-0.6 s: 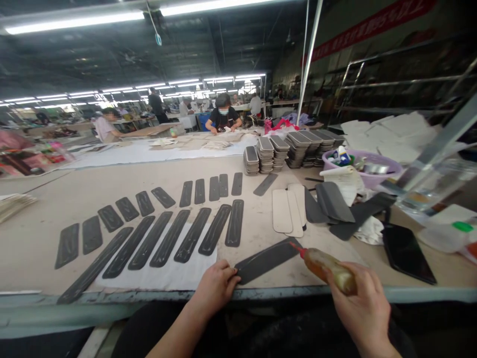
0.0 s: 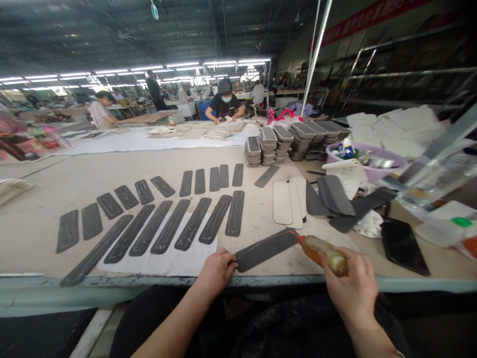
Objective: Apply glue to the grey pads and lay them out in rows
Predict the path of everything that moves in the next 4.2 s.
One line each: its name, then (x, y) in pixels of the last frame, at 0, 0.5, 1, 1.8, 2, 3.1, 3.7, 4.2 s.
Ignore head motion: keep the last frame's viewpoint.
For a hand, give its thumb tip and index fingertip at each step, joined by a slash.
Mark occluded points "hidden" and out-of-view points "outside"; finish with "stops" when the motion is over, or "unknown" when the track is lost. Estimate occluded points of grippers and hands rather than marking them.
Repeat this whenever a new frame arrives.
glue squeeze bottle with red nozzle: (322, 254) (309, 257) (273, 274) (319, 264) (301, 264) (322, 261) (337, 255) (338, 260)
left hand: (235, 262)/(237, 263) (234, 264)/(235, 265) (235, 264)/(237, 266) (235, 264)/(237, 266) (237, 267)/(237, 270) stops
right hand: (322, 253)/(333, 248) (311, 260)/(320, 252) (277, 278)/(282, 268) (323, 268)/(327, 259) (305, 268)/(308, 260) (326, 259)/(336, 254) (336, 253)/(348, 249) (340, 257)/(351, 255)

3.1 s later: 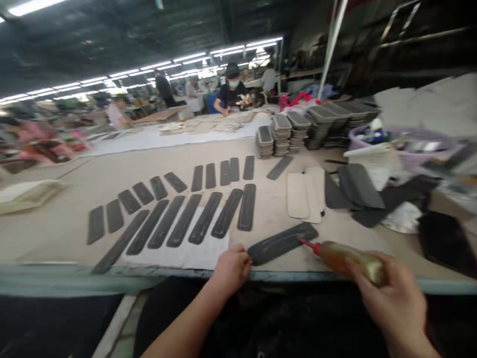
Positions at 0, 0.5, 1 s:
glue squeeze bottle with red nozzle: (349, 262) (368, 256) (371, 262)
right hand: (355, 260)/(367, 255) (368, 254)/(384, 250) (373, 260)/(387, 257)

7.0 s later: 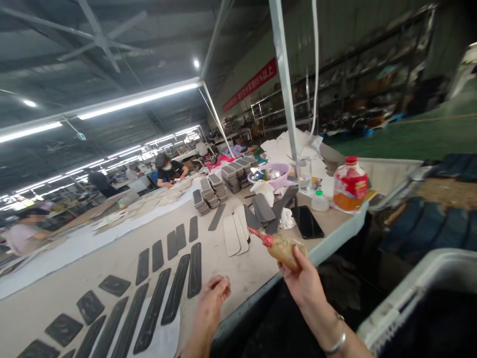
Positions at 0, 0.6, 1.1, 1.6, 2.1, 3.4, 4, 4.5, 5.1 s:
glue squeeze bottle with red nozzle: (285, 251) (290, 248) (287, 250) (260, 269) hidden (253, 278) (254, 276) (230, 301) (247, 294)
long grey pad: (263, 208) (263, 208) (254, 241) (235, 285) (236, 279) stops
left hand: (228, 278)/(225, 284) (278, 233)/(274, 232) (248, 254)/(249, 255) (217, 321)/(221, 321) stops
right hand: (294, 247)/(293, 246) (299, 242)/(294, 242) (296, 245)/(293, 243) (270, 266)/(269, 252) unknown

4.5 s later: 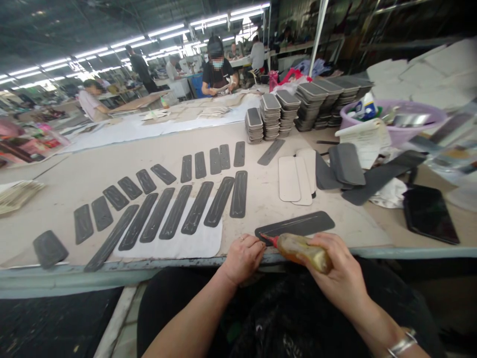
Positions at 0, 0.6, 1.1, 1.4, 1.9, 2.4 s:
glue squeeze bottle with red nozzle: (301, 252) (332, 258) (368, 254) (319, 257) (385, 246) (384, 245)
right hand: (305, 254)/(310, 245) (333, 260)/(341, 251) (372, 261)/(382, 250) (330, 261)/(332, 250) (385, 247)/(400, 242) (379, 243)/(397, 239)

